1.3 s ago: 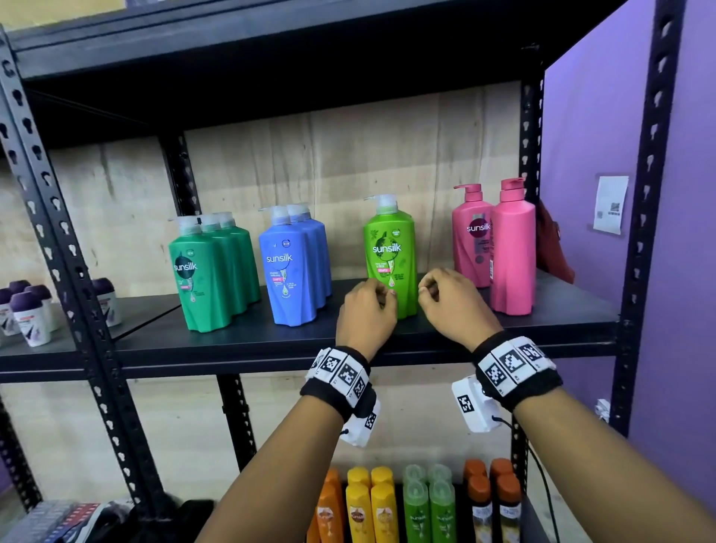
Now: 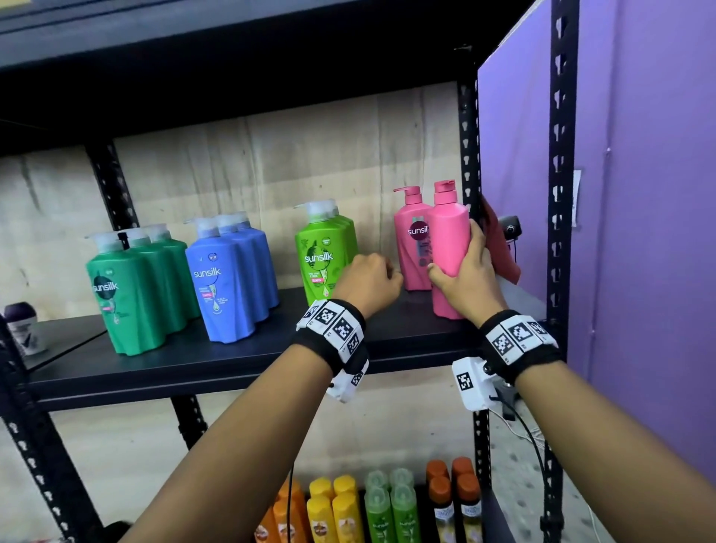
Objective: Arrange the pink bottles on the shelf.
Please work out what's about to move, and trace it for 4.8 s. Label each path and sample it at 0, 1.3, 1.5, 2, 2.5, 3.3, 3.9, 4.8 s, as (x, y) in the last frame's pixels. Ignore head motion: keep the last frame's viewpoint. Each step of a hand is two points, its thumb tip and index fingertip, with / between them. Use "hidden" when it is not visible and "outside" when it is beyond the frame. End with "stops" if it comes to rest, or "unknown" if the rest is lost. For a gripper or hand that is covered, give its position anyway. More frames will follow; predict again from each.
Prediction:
pink Sunsilk pump bottle: (450, 253) (488, 249) (487, 251) (488, 249) (488, 249) (471, 254) (445, 258) (430, 255)
pink Sunsilk pump bottle: (414, 242) (420, 242) (422, 244) (427, 248) (426, 248) (426, 247) (412, 240) hidden
left hand: (396, 271)/(388, 279) (438, 226)/(394, 215) (440, 227)/(396, 215) (444, 230)/(396, 215) (447, 232)/(400, 216) (435, 239)/(416, 242) (449, 281)/(421, 268) (440, 285)/(414, 256)
right hand: (431, 268)/(474, 224) (469, 270)/(511, 227) (468, 269)/(512, 228) (468, 269)/(511, 229) (469, 267)/(512, 228) (490, 261)/(487, 241) (465, 281)/(460, 260) (447, 288)/(452, 269)

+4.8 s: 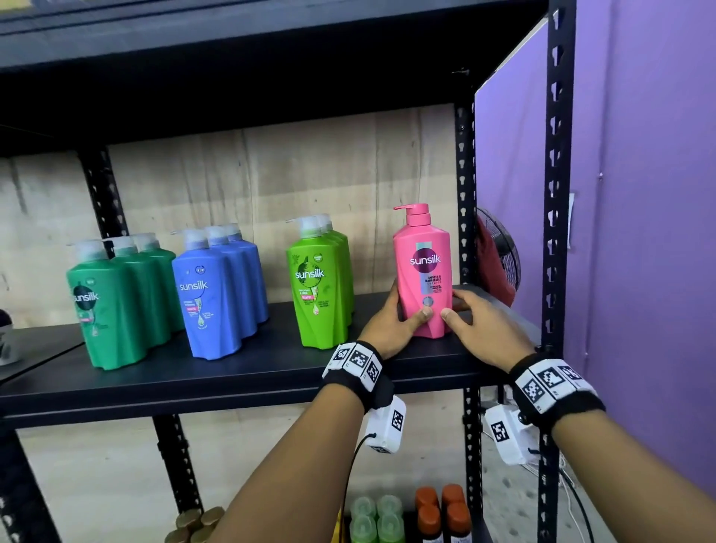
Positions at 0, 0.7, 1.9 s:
right hand: (440, 310)/(445, 290) (410, 201)/(405, 208) (423, 213)/(432, 194)

